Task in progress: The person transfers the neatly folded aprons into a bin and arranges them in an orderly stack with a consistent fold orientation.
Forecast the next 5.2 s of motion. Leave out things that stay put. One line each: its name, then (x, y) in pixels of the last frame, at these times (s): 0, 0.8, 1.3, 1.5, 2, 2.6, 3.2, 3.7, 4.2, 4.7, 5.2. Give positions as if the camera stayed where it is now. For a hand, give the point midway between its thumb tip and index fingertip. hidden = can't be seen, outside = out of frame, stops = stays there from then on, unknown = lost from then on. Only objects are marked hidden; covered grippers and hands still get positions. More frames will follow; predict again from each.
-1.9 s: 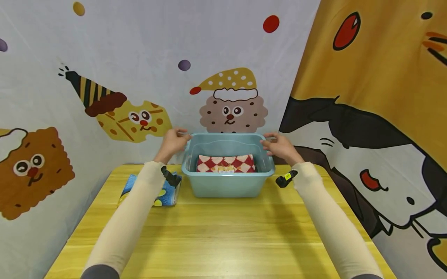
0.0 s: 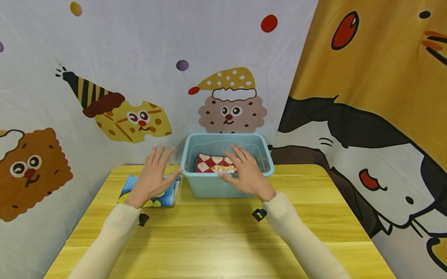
folded blue and yellow apron: (152, 193) (152, 193) (152, 193) (152, 193) (151, 191) (151, 191) (153, 195) (155, 200) (157, 203) (160, 208) (163, 213)
left hand: (177, 160) (154, 172) (138, 177) (135, 178) (139, 184) (144, 188) (146, 192) (147, 197) (149, 201) (152, 205) (154, 210)
right hand: (223, 164) (188, 181) (165, 194) (162, 196) (160, 205) (162, 210) (163, 216) (166, 221) (169, 226) (172, 232) (177, 238)

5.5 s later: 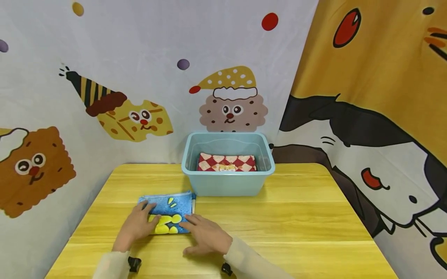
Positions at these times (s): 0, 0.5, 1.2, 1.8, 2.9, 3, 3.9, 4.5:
folded blue and yellow apron: (166, 213) (170, 217) (179, 221) (192, 224) (210, 225) (212, 226) (219, 226) (219, 226)
right hand: (181, 239) (189, 243) unknown

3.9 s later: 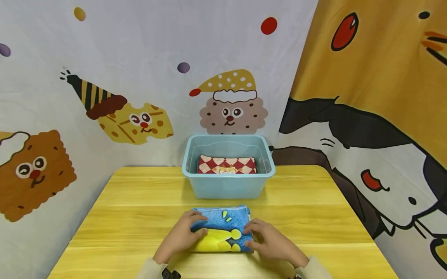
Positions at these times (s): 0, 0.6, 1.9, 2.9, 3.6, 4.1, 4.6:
folded blue and yellow apron: (220, 229) (220, 228) (219, 227) (220, 227) (220, 224) (219, 220) (221, 217)
left hand: (208, 226) (195, 214) (192, 221) (194, 224) (195, 220) (193, 215) (194, 212)
right hand: (245, 240) (250, 218) (249, 225) (243, 226) (245, 219) (245, 216) (248, 212)

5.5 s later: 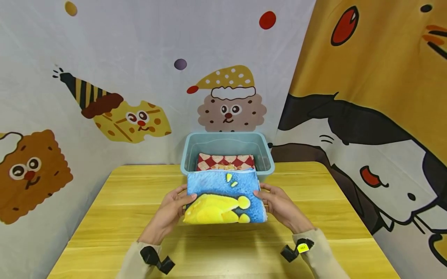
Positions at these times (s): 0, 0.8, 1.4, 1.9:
folded blue and yellow apron: (224, 196) (224, 168) (225, 152) (226, 148)
left hand: (195, 190) (194, 162) (199, 145) (201, 142)
right hand: (254, 189) (253, 162) (254, 147) (252, 143)

